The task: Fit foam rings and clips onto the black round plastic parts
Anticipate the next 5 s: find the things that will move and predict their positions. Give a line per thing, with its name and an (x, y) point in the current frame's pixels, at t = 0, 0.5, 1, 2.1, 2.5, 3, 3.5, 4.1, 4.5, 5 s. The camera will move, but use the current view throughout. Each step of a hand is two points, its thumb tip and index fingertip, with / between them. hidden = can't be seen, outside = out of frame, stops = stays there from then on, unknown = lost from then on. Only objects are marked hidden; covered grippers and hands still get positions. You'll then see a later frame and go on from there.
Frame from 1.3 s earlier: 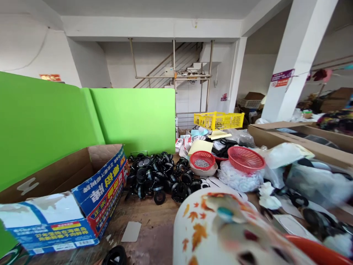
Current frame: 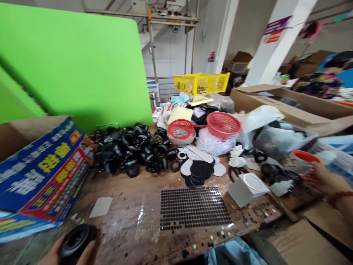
black round plastic part with hinged ring: hidden (73, 242) (66, 240) (68, 237) stops
black round plastic part with hinged ring: hidden (150, 165) (147, 163) (147, 191) outside outside outside outside outside outside

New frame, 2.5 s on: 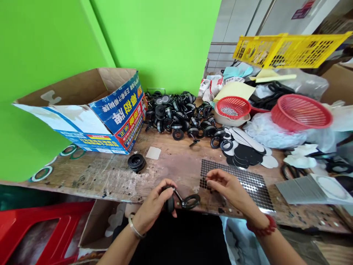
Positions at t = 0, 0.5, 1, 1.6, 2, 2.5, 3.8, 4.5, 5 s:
black round plastic part with hinged ring: (176, 200) (173, 201) (171, 201) (171, 203) (169, 205) (172, 201) (164, 195) (184, 197) (164, 187)
left hand: (175, 187)/(177, 189) (168, 177)/(175, 188) (167, 176)/(176, 189) (170, 179)/(178, 190) (171, 181)/(176, 194) (172, 176)/(178, 190) (157, 179)/(161, 183) (175, 197)/(181, 185) (147, 169)/(162, 184)
right hand: (205, 184)/(205, 182) (202, 178)/(202, 183) (195, 181)/(194, 186) (178, 190)/(177, 196) (179, 212)/(171, 196) (203, 179)/(202, 183) (177, 197)/(169, 197) (191, 191)/(191, 198) (201, 181)/(200, 186)

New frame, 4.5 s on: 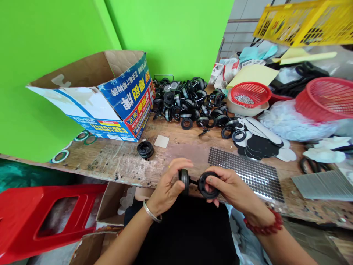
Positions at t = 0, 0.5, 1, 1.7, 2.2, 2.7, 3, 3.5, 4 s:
black round plastic part with hinged ring: (195, 183) (174, 173) (169, 173) (170, 179) (175, 180) (175, 177) (176, 176) (176, 183) (172, 185)
left hand: (187, 183)/(191, 172) (157, 155)/(172, 170) (160, 154)/(170, 165) (158, 159)/(170, 176) (165, 159)/(174, 176) (167, 157)/(174, 174) (168, 156)/(175, 173) (170, 160)/(178, 178) (165, 162)/(174, 180)
right hand: (202, 178)/(201, 185) (210, 170)/(208, 175) (205, 171)/(203, 176) (182, 199)/(169, 189) (193, 198)/(178, 190) (213, 171)/(212, 176) (212, 171)/(209, 175) (192, 175)/(190, 180) (190, 183)/(180, 178)

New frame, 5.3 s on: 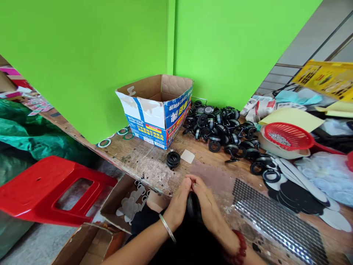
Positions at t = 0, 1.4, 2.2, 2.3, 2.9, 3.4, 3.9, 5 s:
black round plastic part with hinged ring: (192, 205) (166, 163) (163, 163) stops
black round plastic part with hinged ring: (232, 152) (252, 157) (209, 196) (208, 195) (201, 203) (199, 205) (199, 205) (203, 195)
left hand: (191, 183)/(196, 180) (173, 165)/(171, 151) (210, 180)/(208, 188) (206, 178)/(207, 187) (196, 175)/(201, 189) (200, 178)/(205, 194) (205, 179)/(206, 193) (196, 172)/(198, 183)
right hand: (194, 183)/(186, 178) (258, 164)/(249, 160) (238, 193)/(234, 198) (237, 193)/(233, 197) (233, 192)/(232, 197) (210, 196)/(209, 202) (219, 209)/(210, 200) (221, 201)/(218, 203)

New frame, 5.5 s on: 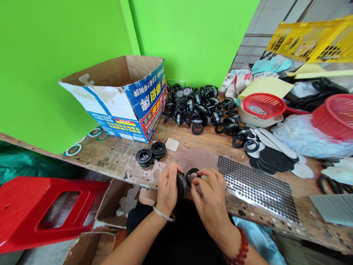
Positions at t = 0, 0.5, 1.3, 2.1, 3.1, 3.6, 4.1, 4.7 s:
black round plastic part with hinged ring: (185, 182) (185, 184) (187, 183) (183, 184) (187, 180) (186, 182) (182, 184) (177, 187)
right hand: (197, 183)/(192, 185) (201, 190)/(197, 182) (220, 177)/(219, 182) (192, 192)/(187, 198) (220, 174)/(219, 179) (217, 178)/(214, 182) (201, 184)/(194, 182) (196, 179)/(187, 175)

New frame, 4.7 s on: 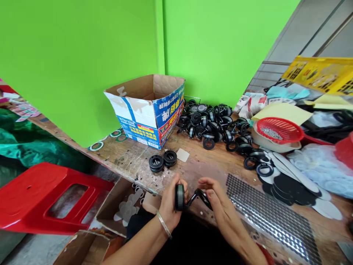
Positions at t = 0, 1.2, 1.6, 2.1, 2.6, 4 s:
black round plastic part with hinged ring: (186, 197) (180, 186) (165, 173) stops
black round plastic part with hinged ring: (208, 141) (208, 141) (208, 141) (207, 142) (212, 157) (201, 205)
left hand: (183, 174)/(184, 193) (157, 169)/(151, 155) (156, 165)/(151, 153) (153, 167)/(148, 152) unknown
right hand: (206, 192)/(196, 187) (177, 193)/(178, 168) (165, 184)/(166, 165) (203, 146)/(207, 139) (223, 154)/(216, 159) (229, 190)/(220, 190)

